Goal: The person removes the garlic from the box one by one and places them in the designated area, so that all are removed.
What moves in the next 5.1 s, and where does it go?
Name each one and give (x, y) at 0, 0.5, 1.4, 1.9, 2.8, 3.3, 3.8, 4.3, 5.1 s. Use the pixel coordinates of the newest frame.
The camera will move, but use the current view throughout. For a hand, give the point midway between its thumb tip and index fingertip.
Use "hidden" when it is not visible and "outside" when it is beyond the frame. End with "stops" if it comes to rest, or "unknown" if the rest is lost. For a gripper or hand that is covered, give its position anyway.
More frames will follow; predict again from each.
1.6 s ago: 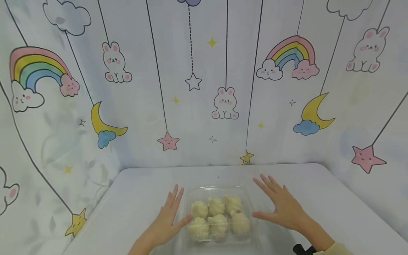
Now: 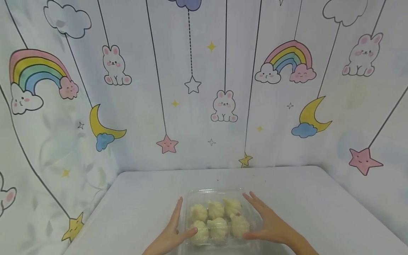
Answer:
left hand: (188, 213) (189, 214) (195, 219) (195, 220) (195, 219) (197, 218) (195, 219) (194, 218) (187, 217)

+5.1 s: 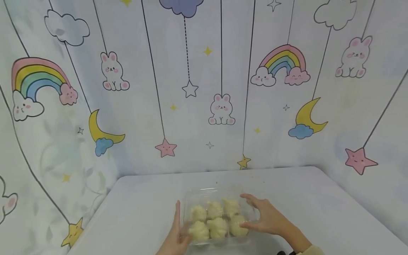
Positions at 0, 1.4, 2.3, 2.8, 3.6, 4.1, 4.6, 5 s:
clear plastic clamshell box: (216, 214) (217, 206) (217, 201) (217, 199) (217, 203) (217, 206) stops
left hand: (186, 219) (195, 220) stops
right hand: (241, 210) (246, 176) (246, 169) (242, 169) (241, 175) (241, 180) stops

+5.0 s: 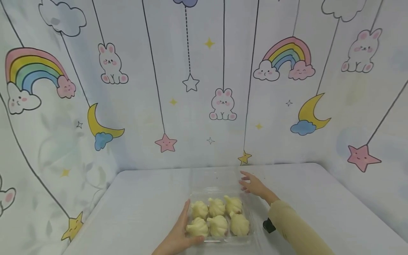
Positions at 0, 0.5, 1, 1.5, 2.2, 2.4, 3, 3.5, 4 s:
right hand: (242, 178) (243, 180) (245, 182) (239, 184) (222, 191) (217, 193) (206, 196) (198, 201) (195, 203)

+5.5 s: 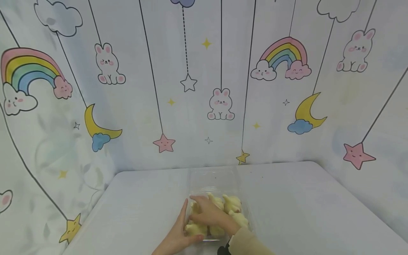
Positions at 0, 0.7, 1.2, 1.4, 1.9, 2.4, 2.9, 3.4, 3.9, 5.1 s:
pale garlic bulb: (198, 208) (198, 207) (197, 204) (197, 203) (199, 200) (202, 198) (207, 196) (213, 194) (222, 191) (242, 187)
right hand: (190, 208) (192, 211) (195, 206) (196, 205) (199, 201) (201, 199) (206, 196) (211, 193) (220, 189) (241, 185)

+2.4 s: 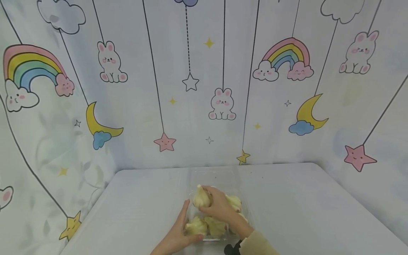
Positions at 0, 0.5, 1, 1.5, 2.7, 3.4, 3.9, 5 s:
pale garlic bulb: (202, 198) (207, 196) (214, 194) (222, 191) (242, 187) (254, 186) (257, 187) (258, 193)
right hand: (201, 198) (207, 196) (212, 193) (220, 189) (242, 185) (253, 184) (258, 185) (258, 193)

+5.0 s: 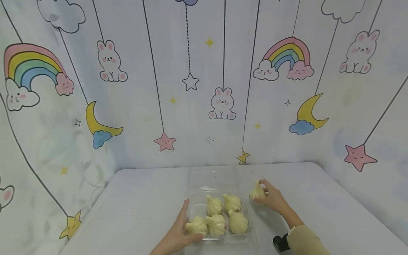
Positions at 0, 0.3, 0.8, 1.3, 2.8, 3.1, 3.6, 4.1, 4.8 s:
right hand: (258, 193) (257, 195) (256, 198) (255, 199) (256, 195) (257, 191) (253, 185) (245, 186) (232, 190)

